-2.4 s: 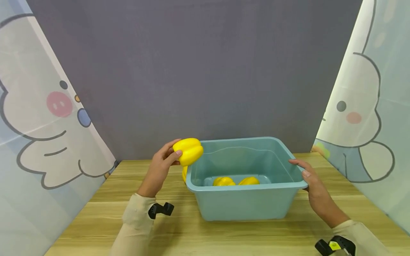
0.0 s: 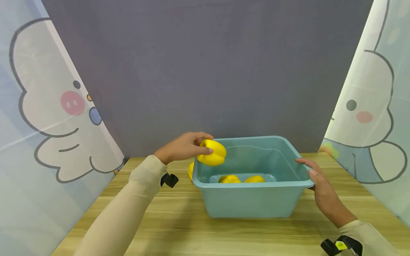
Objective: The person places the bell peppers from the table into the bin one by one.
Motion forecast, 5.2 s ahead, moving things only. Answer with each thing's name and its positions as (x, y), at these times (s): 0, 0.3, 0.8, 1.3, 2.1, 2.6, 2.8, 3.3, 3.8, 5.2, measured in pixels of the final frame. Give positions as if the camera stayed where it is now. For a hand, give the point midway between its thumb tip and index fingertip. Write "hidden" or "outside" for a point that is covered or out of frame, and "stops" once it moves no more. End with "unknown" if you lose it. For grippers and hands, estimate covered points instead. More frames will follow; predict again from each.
yellow bell pepper: (212, 153) (214, 151) (221, 147) (233, 145) (241, 149) (249, 169) (253, 179) stops
left hand: (213, 147) (215, 145) (222, 140) (234, 139) (244, 144) (244, 139) (244, 139) (238, 137) (234, 137) (224, 133)

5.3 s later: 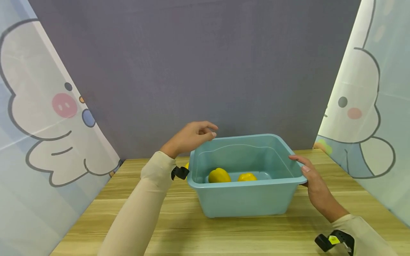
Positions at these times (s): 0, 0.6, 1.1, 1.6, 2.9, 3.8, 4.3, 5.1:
left hand: (216, 133) (207, 137) (196, 144) (190, 153) (183, 162) (186, 167) (189, 169) (188, 171)

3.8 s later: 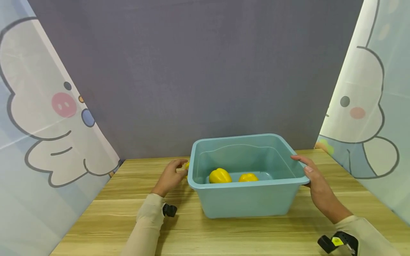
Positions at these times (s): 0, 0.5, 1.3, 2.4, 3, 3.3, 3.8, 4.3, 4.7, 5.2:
yellow bell pepper: (187, 168) (187, 169) (187, 169) (186, 171) (186, 175) (185, 177) (184, 178) stops
left hand: (186, 167) (190, 169) (189, 172) (188, 176) (185, 179) (183, 181) (182, 182) (181, 179) stops

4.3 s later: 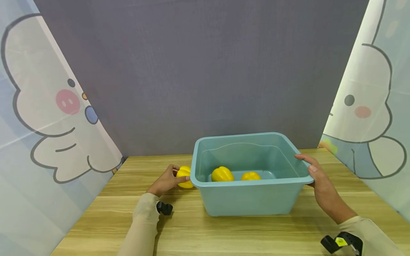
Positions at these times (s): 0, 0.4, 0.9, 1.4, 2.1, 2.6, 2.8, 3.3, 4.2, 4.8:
yellow bell pepper: (185, 177) (184, 177) (184, 177) (183, 177) (184, 175) (181, 172) (178, 171) (174, 168) (169, 165) (168, 163)
left hand: (183, 177) (185, 177) (184, 176) (183, 176) (183, 173) (179, 169) (176, 169) (172, 166) (165, 163) (163, 161)

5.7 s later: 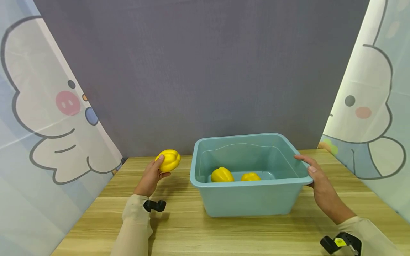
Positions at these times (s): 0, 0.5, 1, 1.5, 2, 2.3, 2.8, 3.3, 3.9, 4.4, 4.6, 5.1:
yellow bell pepper: (168, 161) (167, 158) (168, 156) (171, 155) (172, 153) (173, 152) (174, 151) (177, 151) (182, 151) (185, 152) (186, 152) (189, 153)
left hand: (163, 158) (161, 155) (162, 153) (165, 152) (166, 150) (166, 149) (167, 148) (170, 148) (177, 148) (180, 149) (181, 149) (184, 150)

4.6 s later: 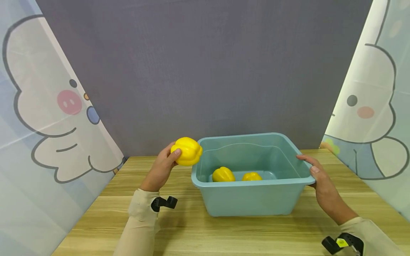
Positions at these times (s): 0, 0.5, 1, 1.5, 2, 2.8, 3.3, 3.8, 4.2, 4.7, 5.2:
yellow bell pepper: (187, 151) (190, 152) (195, 152) (199, 150) (204, 144) (216, 144) (227, 139) (235, 139) (240, 142) (242, 144) (240, 149)
left hand: (183, 148) (185, 149) (191, 149) (197, 146) (203, 141) (218, 140) (230, 136) (239, 134) (243, 138) (245, 141) (244, 145)

